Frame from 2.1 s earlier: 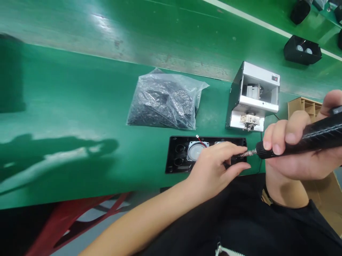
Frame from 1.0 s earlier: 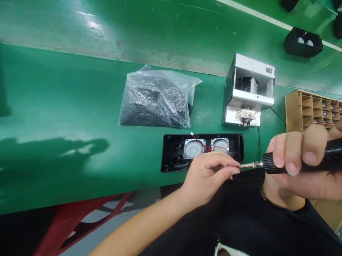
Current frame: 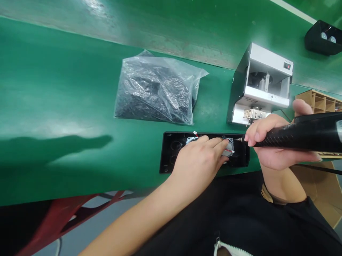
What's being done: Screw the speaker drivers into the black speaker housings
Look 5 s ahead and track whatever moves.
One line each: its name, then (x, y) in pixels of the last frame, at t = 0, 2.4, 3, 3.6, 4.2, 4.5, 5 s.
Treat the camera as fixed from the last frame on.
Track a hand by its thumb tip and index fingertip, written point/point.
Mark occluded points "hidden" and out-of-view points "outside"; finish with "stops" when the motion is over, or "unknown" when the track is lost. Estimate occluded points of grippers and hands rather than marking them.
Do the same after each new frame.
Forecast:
black electric screwdriver: (302, 134) hidden (336, 96) (335, 93) (341, 124) outside (294, 173)

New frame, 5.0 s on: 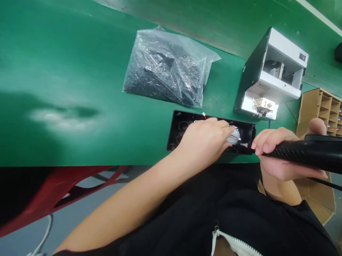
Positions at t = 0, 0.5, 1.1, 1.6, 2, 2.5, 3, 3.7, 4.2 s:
black electric screwdriver: (305, 151) (297, 146) (297, 143) (296, 142) (288, 182) (278, 210) (286, 204) outside outside
black speaker housing with two drivers: (212, 134) (212, 134) (212, 133) (212, 133) (216, 134) (220, 134) (218, 133) (212, 135) (212, 135)
left hand: (227, 141)/(231, 132) (228, 140)/(230, 134) (229, 141)/(231, 132) (229, 141)/(231, 133) (230, 141)/(232, 132) (229, 141)/(233, 136) (228, 141)/(231, 137) (215, 145)/(218, 127) (213, 147)/(212, 132)
right hand: (341, 198)/(320, 124) (339, 179)/(307, 120) (338, 169)/(305, 120) (330, 169)/(298, 116) (286, 191)/(293, 151) (278, 220)/(266, 181) (270, 218)/(268, 168) outside outside

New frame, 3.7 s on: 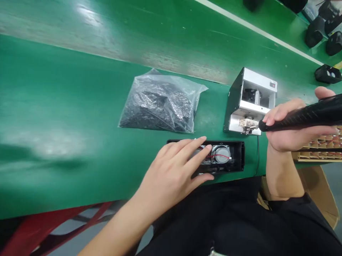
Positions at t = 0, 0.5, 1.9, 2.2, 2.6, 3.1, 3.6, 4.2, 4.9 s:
black electric screwdriver: (307, 117) (299, 112) (248, 134) (242, 138) (245, 138) (242, 136) (292, 136) (302, 111) (304, 124)
left hand: (209, 166)/(210, 150) (207, 169)/(205, 155) (219, 171)/(220, 169) (220, 170)/(220, 169) (221, 169)/(219, 170) (220, 168)/(219, 169) (220, 170)/(224, 164) (213, 158)/(218, 159) (213, 158)/(215, 163)
right hand: outside/(318, 91) (330, 128)/(295, 92) (271, 159)/(225, 139) (260, 170)/(222, 130) (255, 169)/(221, 128) (248, 166)/(218, 127) outside/(295, 108) (336, 115)/(305, 89) (330, 140)/(305, 101)

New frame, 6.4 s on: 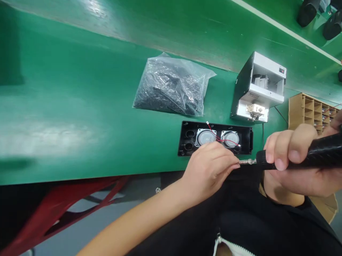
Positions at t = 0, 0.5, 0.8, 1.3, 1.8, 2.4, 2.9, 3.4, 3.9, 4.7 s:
black electric screwdriver: (311, 156) (282, 155) (269, 155) (257, 150) (245, 175) (249, 181) (286, 142) (311, 104) (303, 87) (291, 113)
left hand: (237, 161)/(237, 164) (220, 160)/(221, 148) (208, 146)/(208, 140) (210, 142)/(209, 139) (209, 141)/(209, 142) (208, 145)/(207, 142) (206, 145)/(206, 138) (198, 143)/(207, 132) (201, 142)/(206, 135) (198, 145)/(205, 135)

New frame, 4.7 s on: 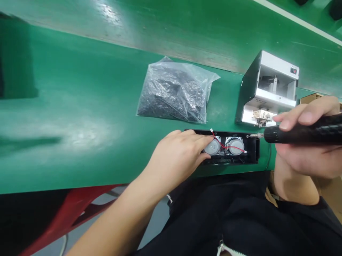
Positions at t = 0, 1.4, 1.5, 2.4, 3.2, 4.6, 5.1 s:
black electric screwdriver: (311, 134) (262, 115) (258, 120) outside outside (252, 167) (261, 185)
left hand: (203, 152)/(210, 141) (205, 150)/(213, 141) (205, 151)/(212, 143) (204, 151)/(212, 138) (206, 150)/(209, 137) (211, 152)/(214, 144) (209, 152)/(211, 150)

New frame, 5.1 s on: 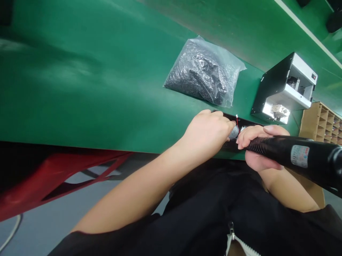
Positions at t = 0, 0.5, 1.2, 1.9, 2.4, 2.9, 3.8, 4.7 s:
black electric screwdriver: (291, 153) (280, 143) outside outside (337, 107) (299, 103) (298, 109) (298, 109)
black speaker housing with two drivers: (238, 134) (236, 134) (247, 138) (255, 138) stops
left hand: (226, 134)/(227, 133) (226, 134)/(230, 129) (237, 149)/(237, 126) (243, 151)/(244, 120) (242, 153)/(241, 112) (246, 156)/(243, 114) stops
right hand: (270, 175)/(260, 130) (263, 166)/(244, 121) outside outside outside (315, 109)/(293, 82) (331, 121)/(293, 88) (332, 128)/(296, 88)

